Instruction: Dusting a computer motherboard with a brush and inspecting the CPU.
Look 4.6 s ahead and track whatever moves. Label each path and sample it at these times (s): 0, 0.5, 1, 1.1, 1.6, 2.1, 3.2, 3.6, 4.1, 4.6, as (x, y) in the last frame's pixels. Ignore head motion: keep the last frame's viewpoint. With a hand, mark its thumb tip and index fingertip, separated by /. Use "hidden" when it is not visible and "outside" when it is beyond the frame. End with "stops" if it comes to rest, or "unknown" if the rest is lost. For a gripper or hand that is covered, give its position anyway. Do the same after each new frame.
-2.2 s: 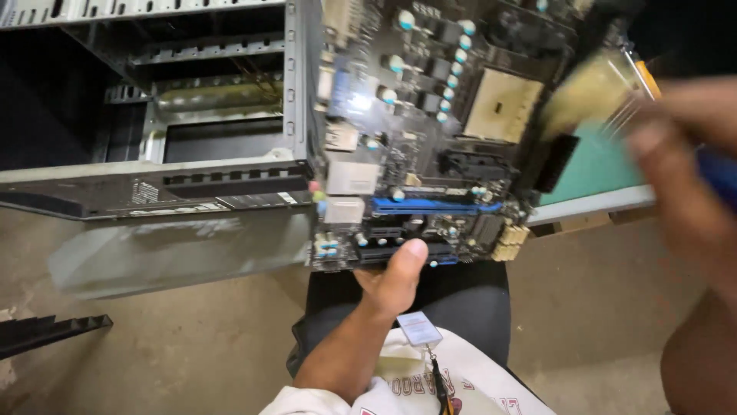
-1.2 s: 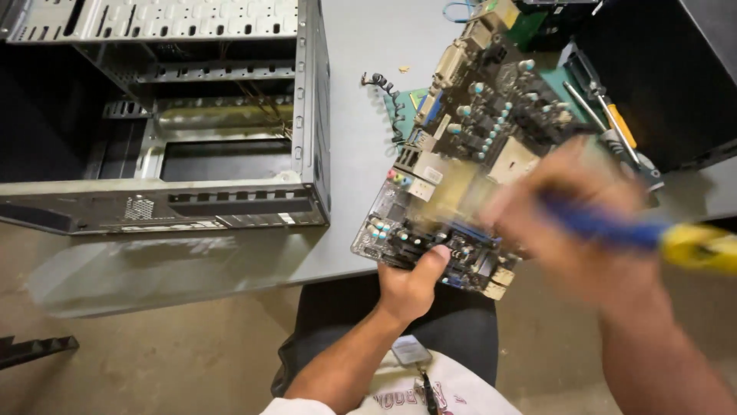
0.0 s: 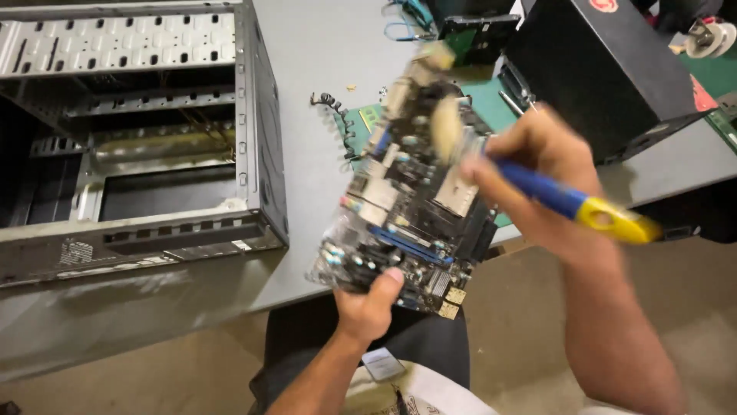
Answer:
black computer motherboard: (415, 190) (399, 186) (389, 179) (389, 177) (385, 166) (373, 163) (374, 172) stops
paintbrush with blue and yellow handle: (536, 184) (531, 205) (552, 203) (583, 169) (579, 172) (571, 200) (568, 173) (578, 174) (561, 159) (548, 219)
left hand: (393, 266)/(371, 233) (381, 264)/(360, 237) (375, 261)/(349, 234) (375, 259)/(351, 232) (368, 256)/(340, 231) (350, 249)/(317, 223) (345, 251)/(327, 234) (344, 252)/(314, 222) (347, 250)/(324, 228) (345, 244)/(317, 222)
right hand: (478, 163)/(497, 161) (485, 179)/(487, 188) (511, 177)/(515, 185) (518, 170)/(524, 181) (517, 176)/(521, 178) (519, 199)/(531, 193) (501, 157)/(551, 187) (507, 169)/(527, 190) (502, 167)/(499, 175) (496, 230)/(480, 220)

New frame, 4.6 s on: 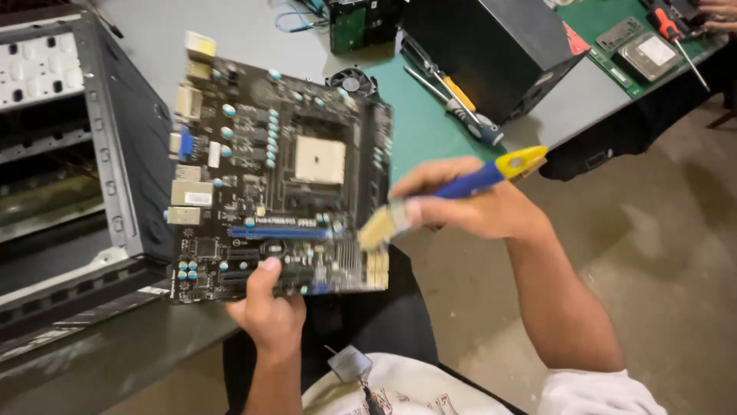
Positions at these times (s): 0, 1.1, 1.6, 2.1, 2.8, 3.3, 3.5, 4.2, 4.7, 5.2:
black computer motherboard: (282, 179) (282, 177) (296, 181) (330, 188) (356, 200) (336, 201) (331, 196) (329, 196) (382, 195) (426, 238)
paintbrush with blue and yellow handle: (451, 194) (401, 269) (404, 254) (380, 264) (399, 238) (420, 181) (421, 137) (419, 212) (534, 138) (550, 159)
left hand: (269, 262)/(236, 245) (285, 262)/(239, 256) (300, 273)/(239, 256) (324, 270)/(279, 247) (342, 251)/(329, 225) (326, 252)/(318, 233) (322, 253)/(308, 226) (317, 246)/(305, 221) (279, 227)/(306, 220) (337, 221)/(370, 215)
right hand: (405, 216)/(391, 209) (355, 272)/(349, 266) (340, 269)/(330, 266) (309, 281)/(298, 267) (319, 239)/(321, 222) (353, 178)/(359, 177) (367, 141)/(370, 153) (368, 206)/(364, 200) (522, 108)/(518, 105) (623, 164)/(529, 130)

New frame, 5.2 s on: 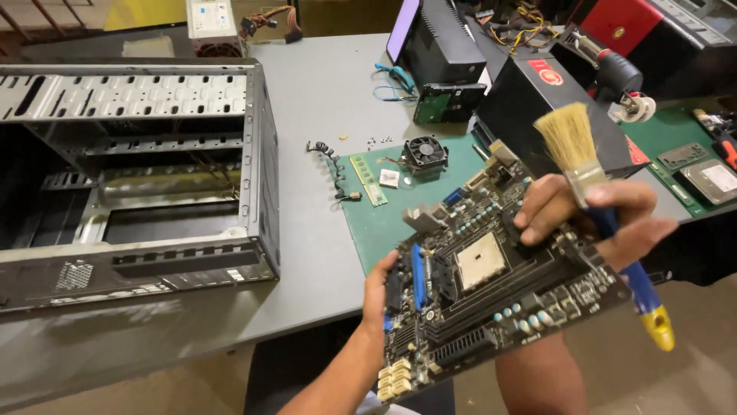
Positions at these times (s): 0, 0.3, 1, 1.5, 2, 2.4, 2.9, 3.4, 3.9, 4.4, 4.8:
black computer motherboard: (484, 277) (488, 276) (428, 257) (449, 265) (436, 263) (418, 248) (399, 226) (364, 203) (370, 207) (374, 215) (375, 213)
paintbrush with blue and yellow handle: (605, 219) (590, 186) (519, 191) (457, 283) (425, 289) (455, 233) (455, 325) (450, 288) (463, 276) (475, 262) (459, 282)
left hand: (399, 254)/(427, 256) (373, 248)/(392, 235) (378, 247)/(389, 243) (350, 247)/(388, 246) (343, 248)/(385, 245) (353, 242)/(372, 239) (355, 231)/(358, 223) (347, 225)/(342, 211) (344, 232)/(338, 216) (359, 240)/(342, 223) (368, 250)/(350, 231)
right hand: (660, 230)/(590, 197) (582, 136)/(537, 149) (473, 166)/(455, 147) (415, 297)/(408, 297) (398, 280)/(396, 293) (412, 246)/(400, 251) (424, 275)/(420, 281) (411, 277)/(406, 275) (421, 280)/(417, 280) (425, 257)/(425, 258) (423, 262)/(416, 257)

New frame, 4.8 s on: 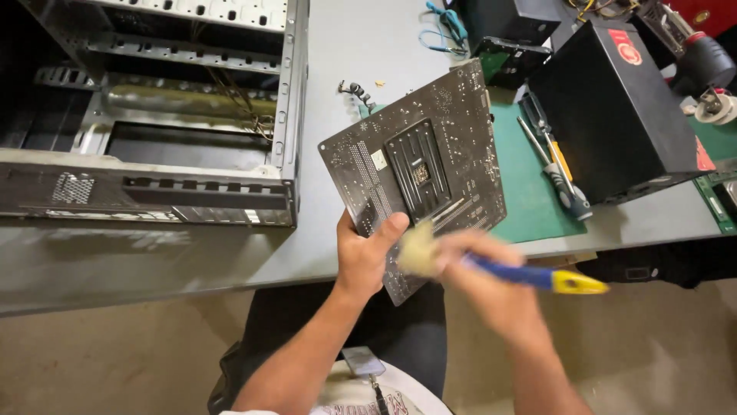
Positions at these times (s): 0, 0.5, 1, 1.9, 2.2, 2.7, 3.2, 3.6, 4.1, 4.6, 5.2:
black computer motherboard: (417, 179) (437, 195) (443, 189) (448, 206) (448, 211) (423, 196) (407, 149) (401, 140) (423, 163) (433, 174) (406, 166)
paintbrush with blue and yellow handle: (501, 271) (550, 254) (546, 260) (524, 264) (516, 288) (486, 296) (467, 249) (492, 214) (503, 267) (508, 281) (558, 252)
left hand: (404, 220)/(383, 194) (431, 242)/(420, 217) (446, 245)/(427, 216) (450, 246)/(433, 223) (453, 247)/(433, 221) (427, 236)/(413, 209) (404, 203)/(399, 183) (399, 191)/(394, 170) (420, 213)/(412, 185) (435, 222)/(423, 193) (403, 205)/(391, 181)
right hand: (463, 243)/(456, 235) (467, 223)/(470, 200) (476, 220)/(474, 211) (473, 242)/(463, 223) (471, 241)/(461, 227) (451, 244)/(440, 227) (439, 207)/(427, 201) (438, 189)/(433, 182) (453, 210)/(449, 204) (445, 230)/(447, 220) (471, 243)/(462, 243)

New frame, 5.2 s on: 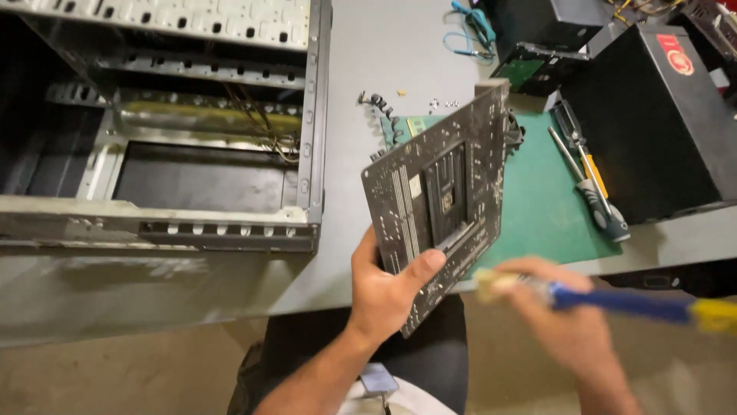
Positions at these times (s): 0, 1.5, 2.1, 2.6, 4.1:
black computer motherboard: (440, 205) (465, 218) (470, 228) (489, 248) (496, 258)
paintbrush with blue and yellow handle: (605, 300) (602, 261) (582, 235) (649, 282) (673, 257)
left hand: (438, 251)/(422, 218) (462, 267)/(446, 237) (472, 275)/(454, 244) (485, 280)/(470, 250) (478, 293)/(471, 260)
right hand: (506, 282)/(493, 278) (505, 248)/(503, 240) (493, 249)/(494, 240) (538, 273)/(533, 262) (561, 221)/(564, 201)

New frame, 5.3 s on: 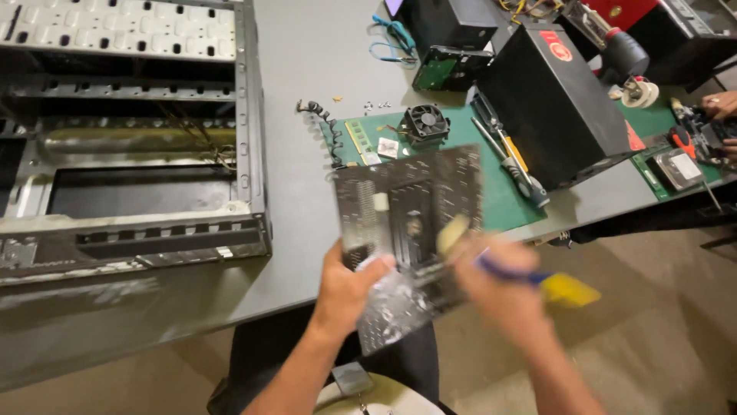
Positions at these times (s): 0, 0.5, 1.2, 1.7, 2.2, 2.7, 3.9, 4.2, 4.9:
black computer motherboard: (409, 244) (348, 291) (392, 285) (405, 274) (400, 256) (403, 206) (557, 218) (521, 287) (485, 228)
paintbrush with blue and yellow handle: (512, 271) (422, 331) (443, 337) (477, 356) (533, 261) (540, 269) (667, 208) (570, 243) (547, 215)
left hand: (397, 263)/(382, 246) (322, 304)/(318, 284) (366, 289)/(360, 273) (383, 277)/(376, 261) (371, 250)/(361, 237) (387, 208)/(373, 196) (488, 244)/(516, 228) (497, 311)/(494, 305) (393, 164)/(391, 154)
right hand: (463, 257)/(465, 256) (385, 317)/(388, 317) (399, 297)/(395, 306) (425, 325)/(418, 320) (482, 270)/(478, 264) (481, 254)/(476, 248) (589, 221)/(591, 210) (586, 234)/(533, 234) (540, 218)/(531, 217)

